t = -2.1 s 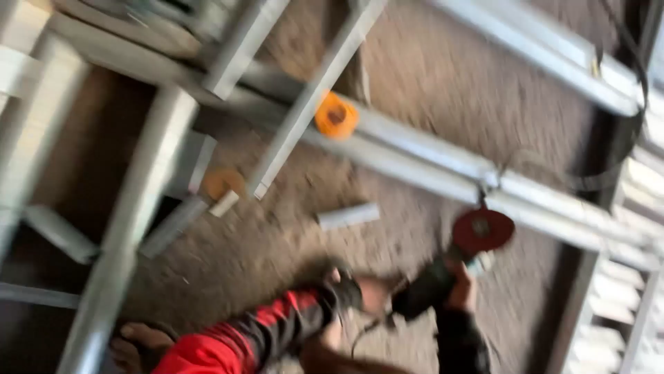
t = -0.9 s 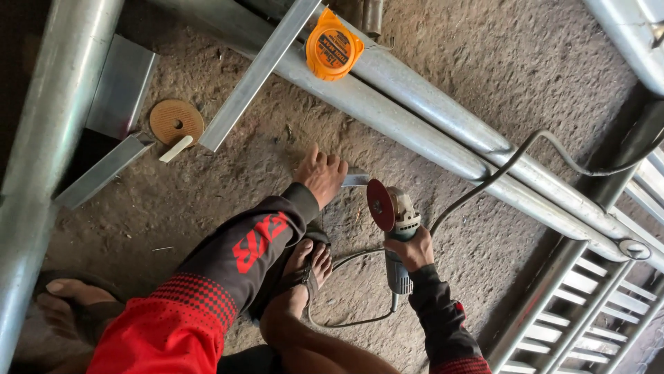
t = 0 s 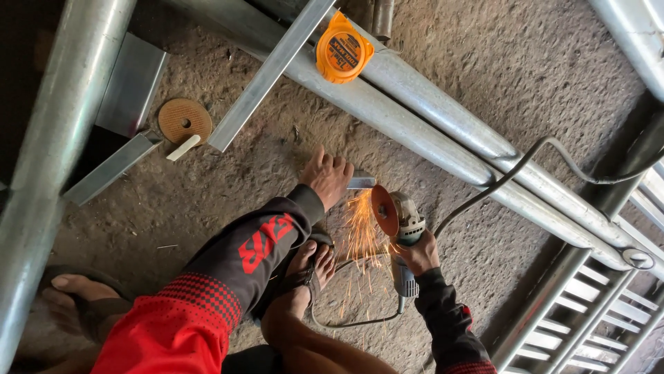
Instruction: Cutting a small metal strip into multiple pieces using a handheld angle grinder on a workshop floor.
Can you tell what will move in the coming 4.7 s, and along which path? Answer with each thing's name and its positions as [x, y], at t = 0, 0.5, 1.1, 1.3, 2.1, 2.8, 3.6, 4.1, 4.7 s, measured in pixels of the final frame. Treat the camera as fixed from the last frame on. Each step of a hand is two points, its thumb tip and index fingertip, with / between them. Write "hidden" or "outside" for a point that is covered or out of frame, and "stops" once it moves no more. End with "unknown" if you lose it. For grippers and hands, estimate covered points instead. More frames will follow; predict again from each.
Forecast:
left hand: [339, 175]/[336, 172] [343, 184]/[336, 169] [337, 179]/[338, 170] [338, 178]/[341, 167] [340, 191]/[342, 170] stops

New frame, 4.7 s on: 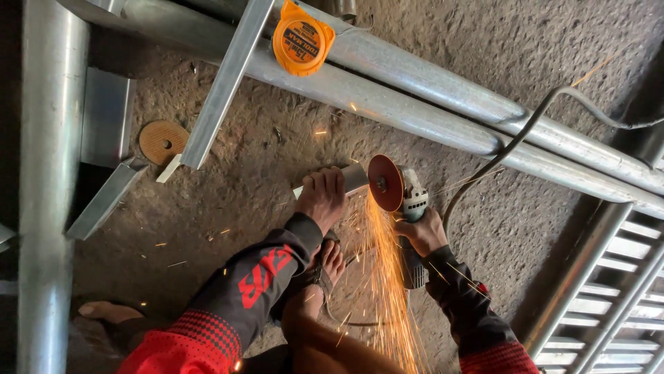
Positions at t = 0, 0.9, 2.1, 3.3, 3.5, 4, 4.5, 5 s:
angle grinder with red disc: [409, 216] [404, 229] [399, 222] [400, 221] [401, 221] [398, 219] [409, 236] [400, 215]
short metal angle strip: [332, 184] [321, 173] [321, 171] [324, 174] [323, 175] [324, 174] [321, 166] [323, 153]
left hand: [336, 184]/[332, 166] [316, 167]/[316, 164] [314, 170]/[319, 163] [318, 172]/[320, 166] [316, 172]/[319, 166] [317, 172]/[319, 161] [316, 164]/[322, 147] [317, 147]/[317, 142]
right hand: [386, 224]/[401, 222] [380, 239]/[395, 229] [395, 233]/[387, 229] [375, 227]/[393, 220] [377, 229]/[396, 219] [375, 230]/[394, 216] [384, 243]/[399, 229] [374, 222]/[392, 213]

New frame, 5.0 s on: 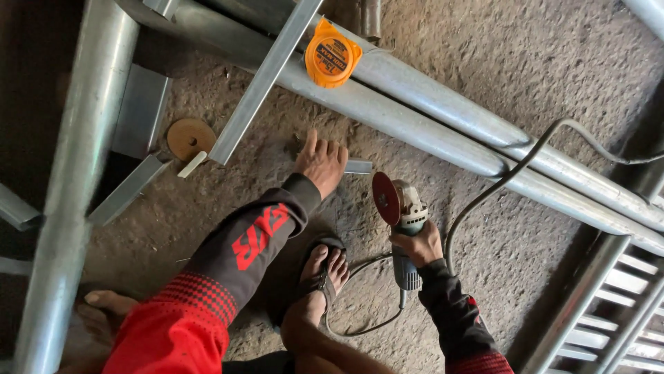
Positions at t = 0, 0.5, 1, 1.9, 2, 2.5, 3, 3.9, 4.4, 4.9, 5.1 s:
short metal angle strip: [337, 165] [338, 168] [338, 168] [340, 167] [340, 168] [340, 168] [338, 170] [332, 188] stops
left hand: [331, 159]/[332, 154] [335, 161]/[334, 157] [334, 164]/[334, 158] [334, 166]/[335, 158] [333, 166]/[335, 158] [334, 168]/[334, 160] [336, 175]/[334, 159] [332, 186]/[329, 173] [335, 187]/[332, 173] stops

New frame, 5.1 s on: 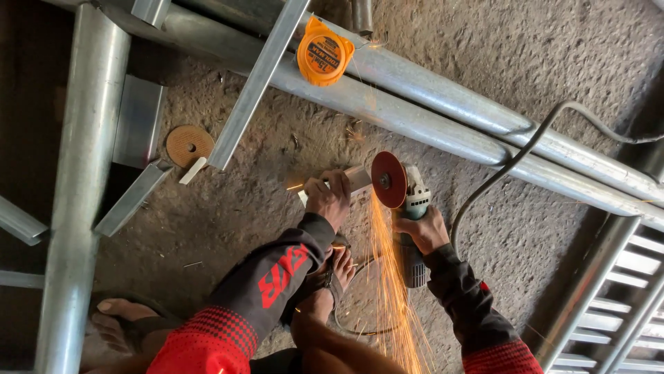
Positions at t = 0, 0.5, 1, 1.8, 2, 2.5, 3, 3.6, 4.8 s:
angle grinder with red disc: [409, 214] [408, 215] [409, 214] [412, 228] [410, 229] [406, 215] [405, 215] [402, 216] [398, 213]
short metal angle strip: [336, 185] [335, 186] [335, 187] [325, 181] [323, 171] stops
left hand: [340, 186]/[336, 168] [339, 189]/[335, 170] [342, 187]/[335, 171] [327, 171]/[323, 169] [319, 160]/[316, 163] [318, 159]/[318, 159] [321, 168]/[322, 162] [323, 169]/[322, 160] [322, 161]/[320, 159]
right hand: [386, 221]/[401, 222] [382, 220]/[405, 221] [387, 199]/[399, 217] [390, 235]/[405, 226] [386, 238]/[401, 229] [383, 225]/[403, 212] [383, 230]/[400, 215] [378, 221]/[395, 215] [371, 224]/[394, 214]

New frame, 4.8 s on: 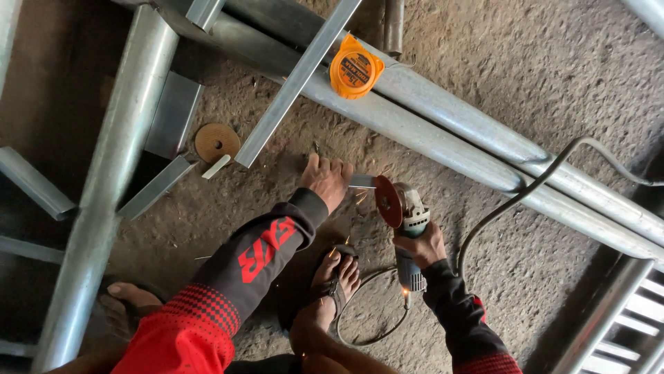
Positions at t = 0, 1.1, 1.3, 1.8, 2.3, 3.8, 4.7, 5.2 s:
angle grinder with red disc: [409, 230] [423, 259] [422, 255] [418, 248] [412, 239] [420, 235] [417, 233] [413, 219]
short metal angle strip: [340, 178] [320, 186] [324, 180] [342, 179] [346, 178] [350, 179] [348, 183] hidden
left hand: [340, 172]/[338, 170] [332, 174]/[319, 192] [369, 209]/[345, 214] [335, 173]/[333, 173] [346, 171]/[342, 166] [350, 173]/[346, 166] [348, 176]/[346, 167] unknown
right hand: [381, 237]/[404, 230] [402, 265]/[419, 253] [399, 261]/[419, 247] [393, 251]/[410, 242] [389, 244]/[407, 233] [398, 239]/[415, 232] [400, 237]/[412, 230] [407, 256]/[411, 239]

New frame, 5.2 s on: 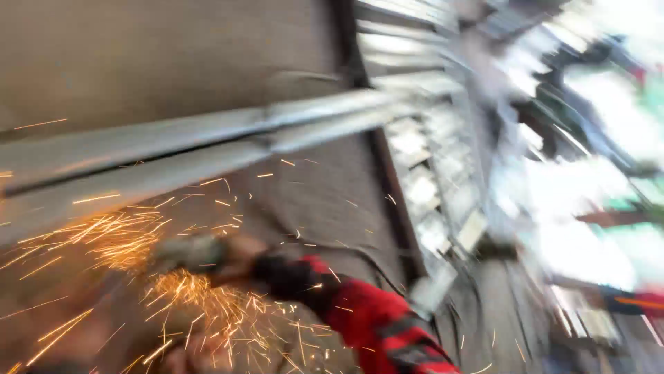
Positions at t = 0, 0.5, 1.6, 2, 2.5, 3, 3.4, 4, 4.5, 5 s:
angle grinder with red disc: [187, 257] [150, 288] [203, 252] [201, 248] [206, 237] [204, 237] [205, 236] [205, 235] [230, 242] [227, 251]
short metal angle strip: hidden hidden [130, 292] [130, 292] [133, 287] [133, 288] [135, 287] [132, 290] [105, 304] [109, 297]
right hand: [221, 285]/[210, 266] [173, 322]/[173, 304] [192, 280]/[202, 260] [193, 279]/[201, 260] [196, 268]/[210, 249] [192, 269]/[206, 246] [196, 266]/[207, 247] [194, 263]/[205, 246] [220, 271]/[230, 247] [220, 281]/[225, 254]

